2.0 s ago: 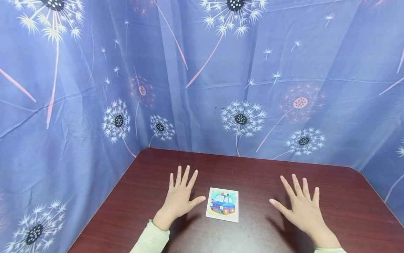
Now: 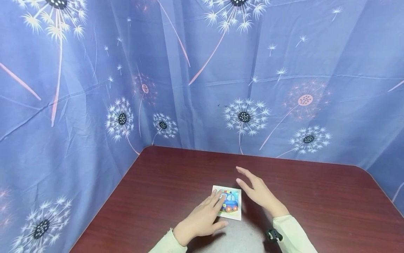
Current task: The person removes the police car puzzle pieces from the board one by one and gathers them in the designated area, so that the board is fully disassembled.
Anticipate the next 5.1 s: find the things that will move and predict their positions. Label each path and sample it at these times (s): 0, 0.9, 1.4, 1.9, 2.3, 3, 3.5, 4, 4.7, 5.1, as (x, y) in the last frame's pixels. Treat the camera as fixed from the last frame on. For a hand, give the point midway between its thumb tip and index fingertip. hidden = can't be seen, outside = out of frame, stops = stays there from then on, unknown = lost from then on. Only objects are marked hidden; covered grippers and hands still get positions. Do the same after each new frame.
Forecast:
turquoise corner puzzle piece: (218, 192) (218, 192) (218, 192) (219, 192) (218, 192) (217, 191) (222, 188) (238, 184) (253, 188) (253, 190)
left hand: (229, 209) (233, 221) (233, 221) unknown
right hand: (239, 174) (223, 186) (221, 190) (221, 192) (222, 192) (219, 188) (225, 185) (241, 182) (256, 186) (256, 187)

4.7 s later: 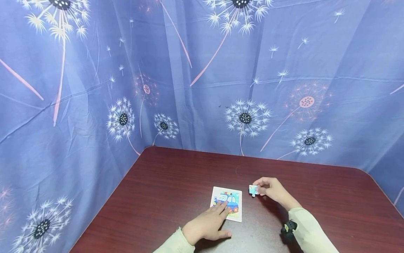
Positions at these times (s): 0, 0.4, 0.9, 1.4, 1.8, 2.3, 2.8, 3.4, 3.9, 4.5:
right hand: (257, 188) (257, 189) (257, 190) (257, 190) (257, 188) (242, 183) (228, 189) (227, 194) (226, 196) (227, 193)

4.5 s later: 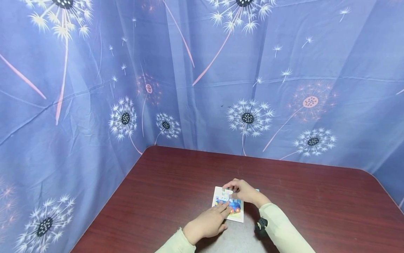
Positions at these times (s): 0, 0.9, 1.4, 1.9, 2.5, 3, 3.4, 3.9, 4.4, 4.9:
puzzle piece with red siren: (228, 192) (232, 189) (238, 187) (252, 185) (268, 191) (272, 194) stops
right hand: (229, 193) (234, 189) (240, 186) (254, 183) (270, 188) (274, 192) (274, 192) (275, 194) (274, 193) (266, 185)

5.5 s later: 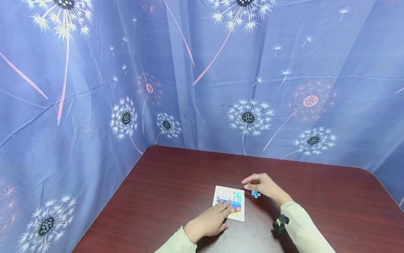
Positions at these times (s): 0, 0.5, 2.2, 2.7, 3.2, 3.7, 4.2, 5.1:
light blue corner puzzle piece: (238, 196) (238, 196) (238, 194) (238, 193) (246, 188) (260, 184) (276, 188) (290, 195)
right hand: (246, 185) (238, 192) (238, 193) (239, 191) (247, 186) (261, 182) (277, 185) (292, 193)

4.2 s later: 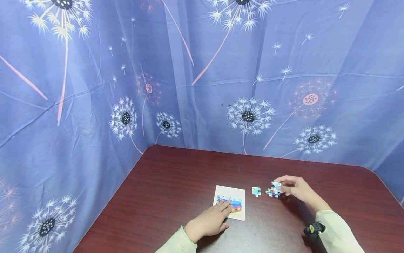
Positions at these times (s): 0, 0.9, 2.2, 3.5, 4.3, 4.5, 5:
light blue corner puzzle piece: (276, 187) (290, 194) (290, 195) hidden (290, 195) stops
right hand: (278, 184) (292, 192) (293, 194) (266, 181) (238, 185) (232, 189) (224, 195)

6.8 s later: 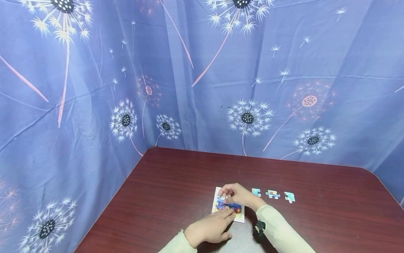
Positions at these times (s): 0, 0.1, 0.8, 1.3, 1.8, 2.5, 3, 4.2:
right hand: (224, 199) (224, 199) (223, 198) (223, 198) (223, 198) (222, 198) (221, 198) (224, 191)

